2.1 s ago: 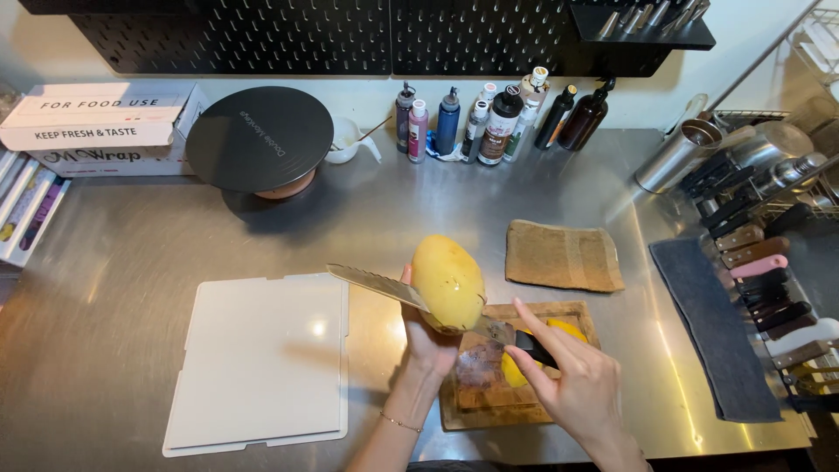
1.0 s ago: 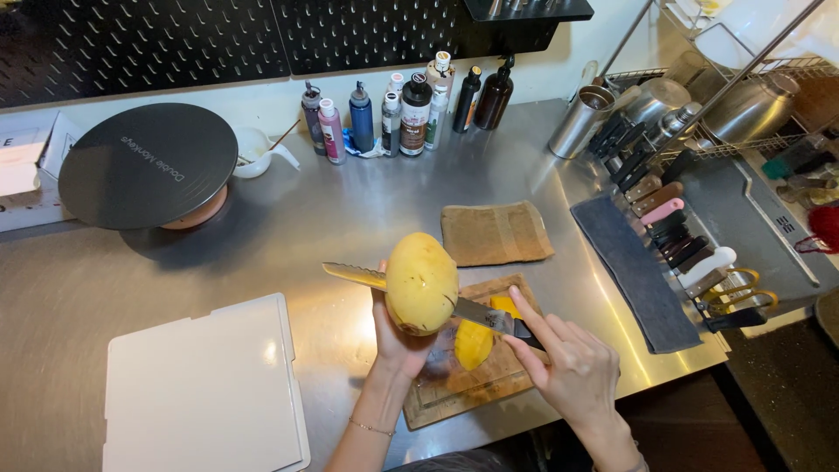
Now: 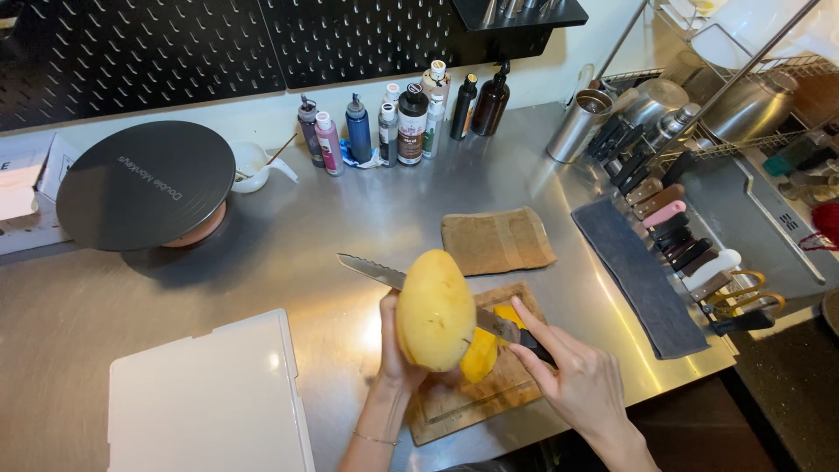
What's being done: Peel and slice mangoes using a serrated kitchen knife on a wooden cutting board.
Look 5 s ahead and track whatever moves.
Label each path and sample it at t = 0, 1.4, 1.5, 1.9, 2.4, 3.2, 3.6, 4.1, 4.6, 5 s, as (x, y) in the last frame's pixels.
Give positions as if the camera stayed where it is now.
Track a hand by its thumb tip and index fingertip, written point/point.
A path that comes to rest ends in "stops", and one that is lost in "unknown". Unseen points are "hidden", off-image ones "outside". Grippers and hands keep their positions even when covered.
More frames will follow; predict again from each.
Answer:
serrated knife with black handle: (452, 305) (461, 278) (466, 290) (460, 268) (478, 281) (588, 226) (515, 289) (576, 316) (672, 361) (771, 455)
yellow mango: (435, 309) (452, 315) (450, 320) (436, 288) (418, 308) (434, 296) (485, 332) (546, 363) (618, 422) (708, 428)
unpeeled mango half: hidden hidden hidden hidden hidden hidden (449, 324) (362, 278) (370, 284) (370, 284)
left hand: (394, 290)/(435, 282) (403, 302)/(483, 305) (394, 305)/(476, 310) (392, 291)/(465, 290) (363, 289)/(449, 292) (432, 319)/(454, 298) (464, 346)/(442, 313) (353, 272)/(347, 275) (607, 373)/(622, 381) (689, 385)/(710, 399)
right hand: (514, 350)/(518, 299) (529, 316)/(540, 268) (536, 324)/(549, 275) (523, 316)/(542, 276) (553, 313)/(569, 269) (593, 277)/(587, 264) (515, 332)/(487, 329) (594, 367)/(547, 345) (673, 426)/(629, 409) outside

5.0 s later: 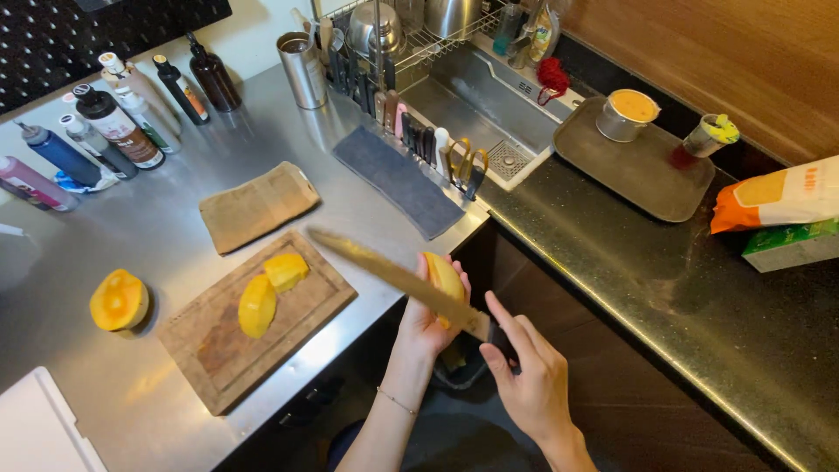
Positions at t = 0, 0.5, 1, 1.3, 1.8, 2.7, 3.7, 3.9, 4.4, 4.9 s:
serrated knife with black handle: (413, 286) (477, 323) (489, 313) (487, 317) (492, 322) (494, 309) (499, 287) (501, 280) (515, 258) (506, 283)
yellow mango: (444, 285) (512, 284) (530, 291) (531, 300) (540, 311) (557, 336) (550, 356) (549, 360) (536, 366) (432, 342)
strip of mango peel: hidden hidden hidden hidden hidden hidden hidden hidden (572, 351) (526, 323)
left hand: (417, 256)/(442, 260) (484, 260)/(512, 263) (498, 266)/(526, 268) (499, 270)/(527, 269) (506, 276)/(532, 270) (523, 287)/(555, 288) (548, 305)/(562, 319) (553, 311)/(562, 321) (554, 324)/(555, 327) (403, 315)/(427, 312)
right hand: (481, 339)/(494, 293) (548, 346)/(548, 310) (569, 345)/(577, 311) (576, 356)/(581, 314) (588, 365)/(592, 321) (594, 356)/(594, 312) (596, 340)/(584, 294) (596, 335)/(580, 292) (576, 313)/(560, 290) (540, 312)/(534, 298)

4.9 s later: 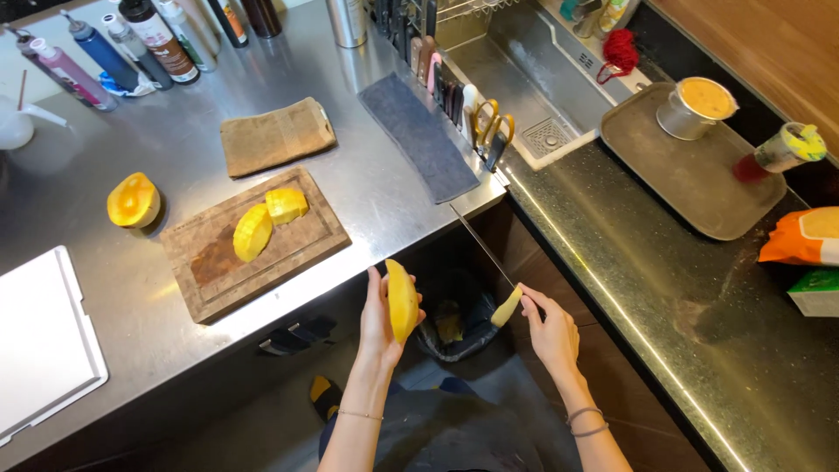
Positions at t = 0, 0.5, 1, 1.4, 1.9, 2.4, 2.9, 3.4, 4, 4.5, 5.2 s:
serrated knife with black handle: (496, 262) (479, 265) (375, 285) (379, 291) (381, 290) (395, 275) (408, 261) (417, 248) (436, 242) (461, 238) (500, 246)
yellow mango: (401, 302) (416, 293) (433, 283) (440, 288) (448, 296) (456, 304) (467, 313) (475, 322) (479, 333) (473, 336) (383, 300)
left hand: (377, 269)/(403, 272) (400, 260)/(419, 262) (406, 257)/(435, 261) (418, 263)/(434, 248) (427, 267)/(448, 243) (436, 271)/(460, 245) (450, 276)/(483, 251) (463, 291)/(495, 254) (479, 314)/(508, 266) (487, 331)/(493, 289) (360, 271)/(389, 270)
right hand: (523, 298)/(521, 284) (496, 320)/(501, 293) (446, 349)/(453, 311) (457, 350)/(462, 312) (469, 349)/(471, 308) (481, 333)/(481, 291) (496, 322)/(497, 281) (504, 315)/(506, 273) (513, 309)/(511, 269) (511, 299)/(514, 280) (528, 291)/(526, 272)

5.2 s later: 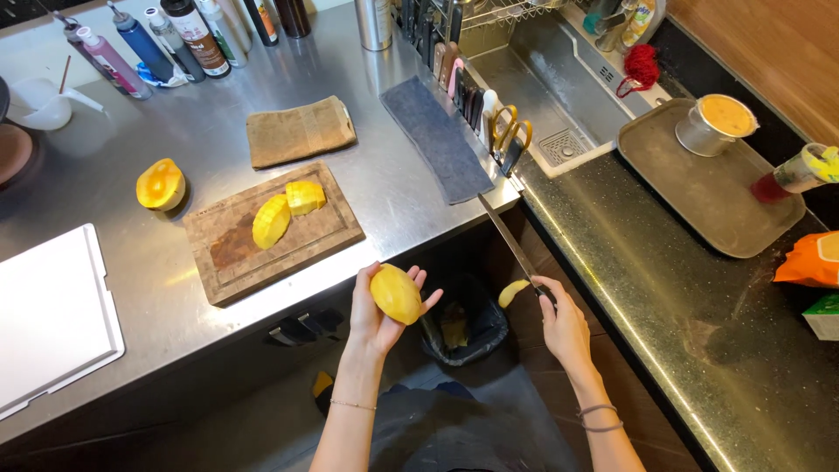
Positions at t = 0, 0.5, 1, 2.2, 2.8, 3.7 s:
serrated knife with black handle: (515, 249) (384, 285) (394, 273) (411, 258) (422, 247) (456, 240)
yellow mango: (396, 294) (432, 287) (443, 279) (460, 296) (467, 309) (470, 331)
left hand: (376, 263)/(404, 265) (411, 256)/(440, 262) (421, 254)/(442, 257) (443, 257)/(484, 244) (454, 270)/(502, 257) (475, 302)/(499, 301)
right hand: (540, 296)/(539, 278) (461, 337)/(462, 301) (468, 332)/(468, 295) (488, 316)/(488, 278) (499, 310)/(499, 272) (514, 307)/(509, 281)

